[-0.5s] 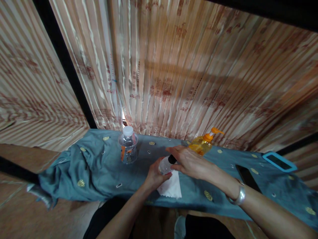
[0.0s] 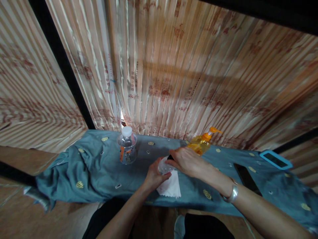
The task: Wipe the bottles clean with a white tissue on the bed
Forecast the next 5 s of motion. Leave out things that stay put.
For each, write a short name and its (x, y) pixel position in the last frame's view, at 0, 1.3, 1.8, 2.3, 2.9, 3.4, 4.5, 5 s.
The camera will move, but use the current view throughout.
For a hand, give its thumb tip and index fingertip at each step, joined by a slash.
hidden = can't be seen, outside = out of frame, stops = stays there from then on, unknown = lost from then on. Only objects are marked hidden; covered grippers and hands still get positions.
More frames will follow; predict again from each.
white tissue: (170, 185) (170, 185) (170, 185) (170, 185) (170, 185) (170, 186) (172, 166) (172, 160)
right hand: (167, 161)/(172, 159) (169, 164)/(170, 159) (170, 163)/(171, 153) (185, 169)/(186, 163) (182, 169)/(185, 163) (170, 180)/(170, 179) (169, 174)/(175, 160) (165, 161)/(163, 157)

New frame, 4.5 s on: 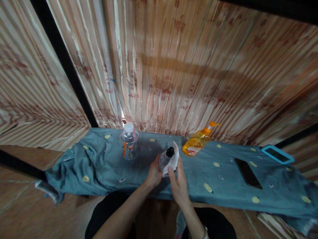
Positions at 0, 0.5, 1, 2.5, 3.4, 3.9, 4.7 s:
clear bottle with pink label: (164, 161) (165, 164) (165, 158) (167, 167) (166, 167) (169, 167) (169, 167)
small black bottle cap: (170, 152) (171, 154) (171, 152) (176, 154) stops
white tissue: (172, 160) (172, 154) (166, 166) (172, 165) (172, 163) (176, 162) (176, 159)
left hand: (171, 169)/(167, 157) (169, 171)/(166, 157) (166, 163)/(166, 155) (173, 179)/(168, 157) (171, 176)/(167, 157) (176, 178)/(170, 157) (176, 184)/(166, 159)
right hand: (170, 168)/(176, 154) (166, 155)/(164, 152) (165, 177)/(175, 160) (169, 159)/(172, 151) (169, 158)/(171, 150) (170, 159)/(175, 150) (179, 158)/(179, 148)

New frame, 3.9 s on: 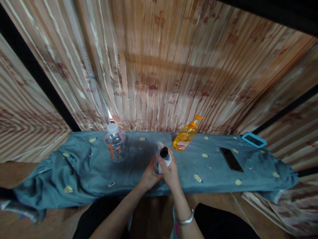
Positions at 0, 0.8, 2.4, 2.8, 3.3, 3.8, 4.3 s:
white tissue: (165, 159) (164, 156) (168, 177) (162, 161) (164, 158) (167, 170) (163, 159)
left hand: (166, 174)/(161, 154) (167, 181)/(156, 157) (161, 177)/(156, 160) (162, 172)/(161, 164) (165, 177)/(160, 158) (161, 175)/(159, 159) (163, 174)/(161, 157)
right hand: (159, 157)/(164, 147) (167, 155)/(168, 145) (168, 170)/(163, 166) (154, 167)/(168, 150) (163, 158)/(167, 151) (162, 168)/(169, 161) (159, 163)/(167, 150)

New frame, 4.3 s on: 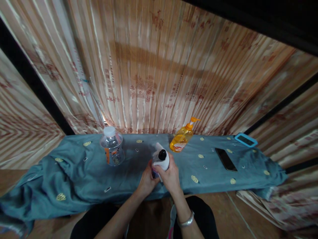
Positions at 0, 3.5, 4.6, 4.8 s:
clear bottle with pink label: (158, 167) (178, 150) (182, 151) (182, 151)
small black bottle cap: (162, 155) (181, 141) (190, 139) (190, 139)
white tissue: (161, 161) (165, 172) stops
left hand: (161, 176)/(158, 159) (181, 158)/(173, 145) (173, 163)/(170, 153) (162, 165)/(159, 155)
right hand: (156, 165)/(164, 152) (175, 158)/(178, 153) (179, 160)/(183, 155) (180, 164)/(181, 165)

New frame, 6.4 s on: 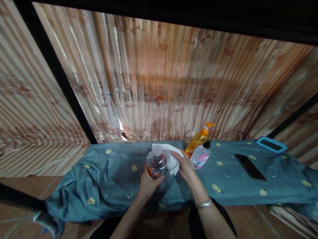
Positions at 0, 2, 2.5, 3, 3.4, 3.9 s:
white tissue: (171, 159) hidden (140, 160) (146, 172) (150, 180) (143, 165)
left hand: (162, 175)/(153, 163) (165, 180)/(159, 162) (168, 179)/(155, 158) (165, 178)/(156, 158) stops

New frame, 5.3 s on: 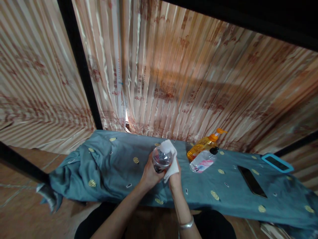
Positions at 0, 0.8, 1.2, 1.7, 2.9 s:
white tissue: (171, 159) (181, 178) (168, 165) (155, 189) (158, 168)
clear bottle with white cap and orange label: (161, 159) (141, 149) (139, 150) (137, 147) (136, 148)
left hand: (166, 170)/(157, 150) (146, 158)/(135, 143) (144, 159)/(133, 144) (142, 156)/(131, 142) (142, 156)/(126, 141)
right hand: (172, 158)/(166, 154) (176, 178)/(175, 172) (169, 160)/(168, 158) (150, 186)/(147, 185) (161, 185)/(161, 169)

